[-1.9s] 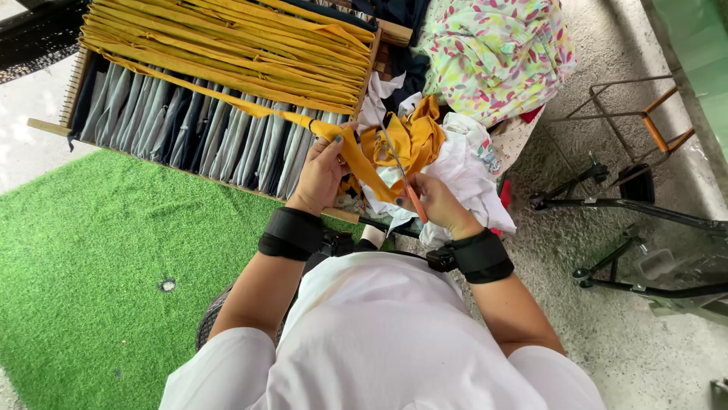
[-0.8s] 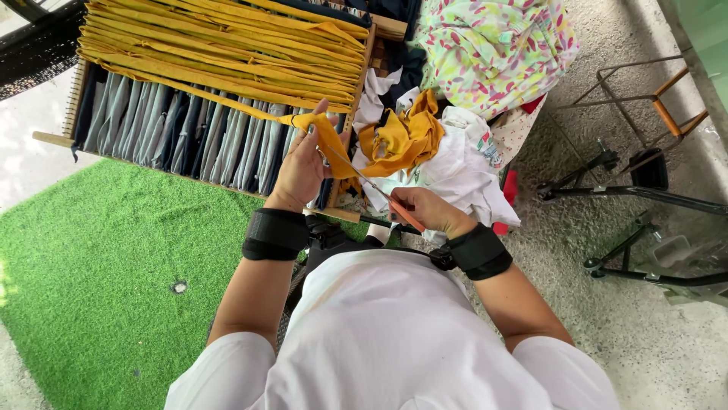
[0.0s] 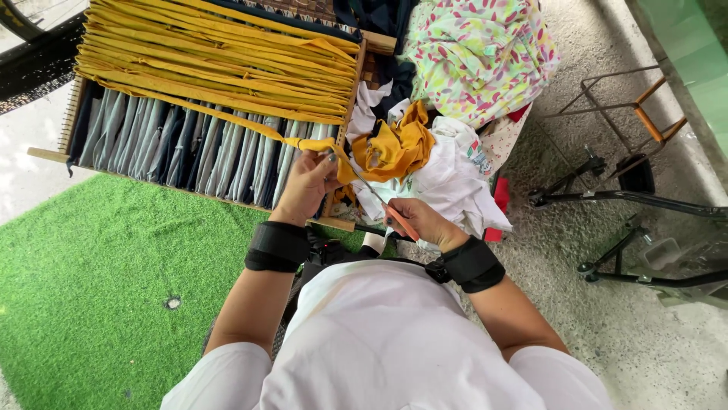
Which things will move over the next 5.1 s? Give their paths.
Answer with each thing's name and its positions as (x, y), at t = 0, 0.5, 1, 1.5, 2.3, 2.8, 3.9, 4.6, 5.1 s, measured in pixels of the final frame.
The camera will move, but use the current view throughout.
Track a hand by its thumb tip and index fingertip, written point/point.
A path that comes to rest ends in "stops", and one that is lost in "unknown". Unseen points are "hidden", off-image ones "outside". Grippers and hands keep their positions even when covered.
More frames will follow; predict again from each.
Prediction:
orange-handled scissors: (382, 202) (381, 199) (379, 196) (381, 199) (382, 196) (381, 196) (405, 168) (476, 64) (476, 64)
long yellow fabric strip: (342, 165) (343, 164) (343, 162) (342, 163) (344, 161) (344, 163) (346, 170) (363, 166) (352, 157)
left hand: (332, 158)/(331, 148) (348, 171)/(343, 145) (346, 169)/(331, 133) (345, 171)/(333, 137) (351, 174)/(329, 130) (353, 178)/(329, 131) (346, 175)/(336, 141) (359, 176)/(359, 172) (321, 144)/(326, 133)
right hand: (386, 222)/(388, 223) (389, 220)/(388, 222) (388, 221)/(385, 220) (387, 219)/(386, 220) (384, 221)/(385, 221) (384, 217)/(383, 218) (401, 177)/(399, 179) (403, 122)/(405, 104) (376, 168)/(378, 174)

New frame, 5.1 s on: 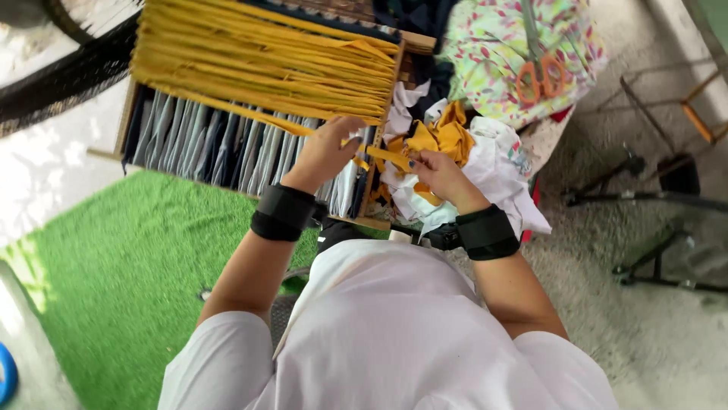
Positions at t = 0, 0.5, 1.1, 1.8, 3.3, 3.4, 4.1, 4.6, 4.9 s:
long yellow fabric strip: (387, 156) (371, 134) (349, 128) (346, 119) (373, 124) (372, 123) (370, 127) (371, 151) (389, 204)
left hand: (358, 144)/(363, 133) (355, 129)/(351, 129) (342, 116)/(350, 118) (336, 116)/(344, 113) (364, 122)/(361, 120) (364, 121)/(363, 115) (362, 122)/(365, 121) (364, 128)/(362, 120) (364, 128)/(362, 122)
right hand: (410, 166)/(412, 172) (367, 156)/(373, 153) (338, 160)/(341, 152) (336, 124)/(344, 87) (379, 127)/(378, 122) (372, 131)/(376, 126) (361, 146)/(364, 146) (346, 170)/(347, 175) (397, 223)/(401, 225)

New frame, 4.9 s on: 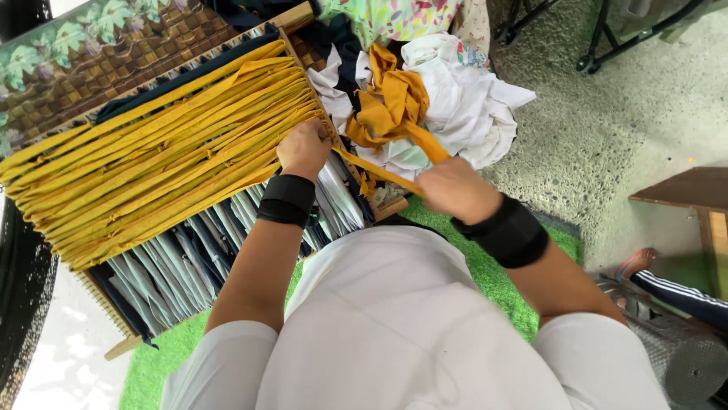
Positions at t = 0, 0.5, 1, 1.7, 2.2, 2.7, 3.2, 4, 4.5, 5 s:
long yellow fabric strip: (409, 186) (496, 111) (397, 125) (479, 149) (377, 193) (322, 247) (282, 242) (231, 244) (217, 254) (228, 250)
left hand: (330, 140)/(323, 136) (334, 143)/(325, 135) (331, 140)/(325, 130) (338, 141)/(332, 128) (338, 165)/(329, 188) (275, 247)/(286, 250) (211, 267)/(218, 270) (140, 268)/(140, 264) (95, 268)/(106, 261) (100, 294)/(97, 281)
right hand: (433, 197)/(437, 195) (554, 109)/(552, 100) (414, 84)/(432, 45) (547, 150)/(541, 148) (406, 267)/(369, 228) (364, 167)/(363, 146) (379, 142)/(372, 109) (369, 155)/(399, 130) (388, 156)/(392, 153) (387, 164)/(388, 160)

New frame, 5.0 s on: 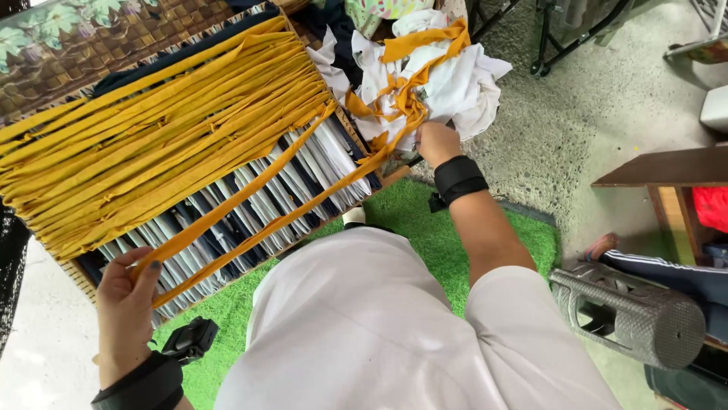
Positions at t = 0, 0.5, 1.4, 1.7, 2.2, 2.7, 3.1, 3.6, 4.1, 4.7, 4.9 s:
long yellow fabric strip: (279, 223) (287, 220) (290, 223) (275, 220) (244, 210) (273, 226) (275, 225) (270, 222) (270, 224) (274, 209) (281, 212)
left hand: (155, 266)/(148, 253) (151, 266)/(153, 265) (147, 255)/(169, 261) (158, 275)/(155, 275) (117, 264)/(136, 267) (124, 273)/(131, 279) (131, 277)/(136, 283) (136, 280)/(141, 285) (134, 282)/(140, 286) (112, 268)/(123, 274) (124, 278)/(129, 280)
right hand: (418, 144)/(419, 141) (401, 141)/(395, 134) (377, 154)/(382, 149) (385, 128)/(387, 123) (390, 160)/(383, 140) (365, 94)/(358, 84) (360, 84)/(360, 76) (338, 99)/(334, 95) (379, 152)/(367, 138) (435, 119)/(434, 117) (454, 118)/(452, 95)

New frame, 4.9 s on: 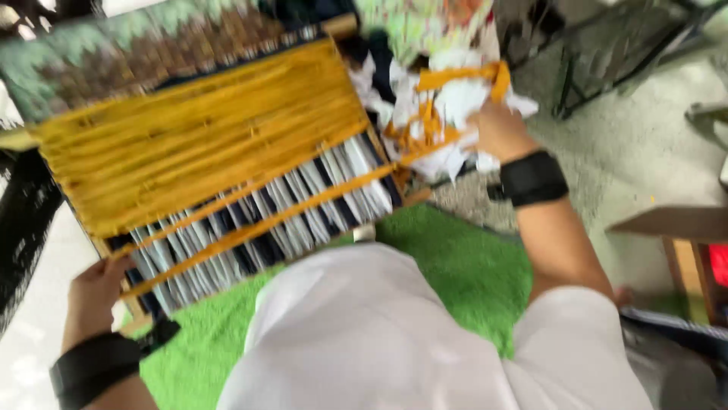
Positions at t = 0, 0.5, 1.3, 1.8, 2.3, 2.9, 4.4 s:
long yellow fabric strip: (290, 211) (279, 213) (247, 215) (251, 224) (245, 209) (249, 218) (267, 185)
left hand: (125, 255)/(129, 257) (131, 250)/(132, 257) (99, 228)/(105, 229) (97, 234)/(97, 232) (89, 224)/(90, 222) (97, 228)/(97, 225) (84, 218)/(87, 222)
right hand: (470, 143)/(471, 121) (422, 143)/(403, 132) (392, 196)/(385, 186) (399, 186)/(399, 178) (399, 190)/(401, 183) (401, 197)/(406, 188) (416, 147)/(425, 139)

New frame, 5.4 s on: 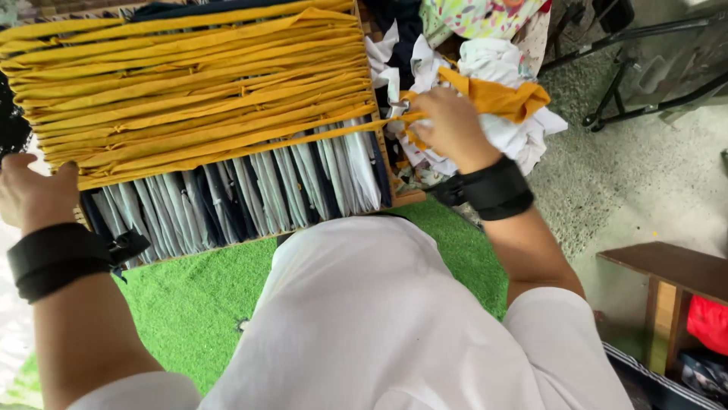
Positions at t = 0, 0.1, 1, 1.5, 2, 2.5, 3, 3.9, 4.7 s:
long yellow fabric strip: (370, 125) (370, 129) (381, 118) (379, 114) (374, 118) (372, 119) (415, 151) (500, 157) (320, 210)
left hand: (71, 169)/(29, 160) (97, 160)/(67, 147) (369, 117)/(363, 117) (370, 118)/(364, 117) (368, 121)/(362, 122) (369, 123)/(361, 121) (369, 122)/(360, 126) (371, 129)/(361, 129) (270, 202)/(274, 185)
right hand: (415, 126)/(414, 107) (392, 136)/(385, 117) (391, 122)/(394, 118) (392, 113)/(394, 107) (393, 113)/(391, 112) (376, 123)/(384, 123) (378, 167)/(374, 156) (558, 172)/(563, 166) (379, 208)/(371, 197)

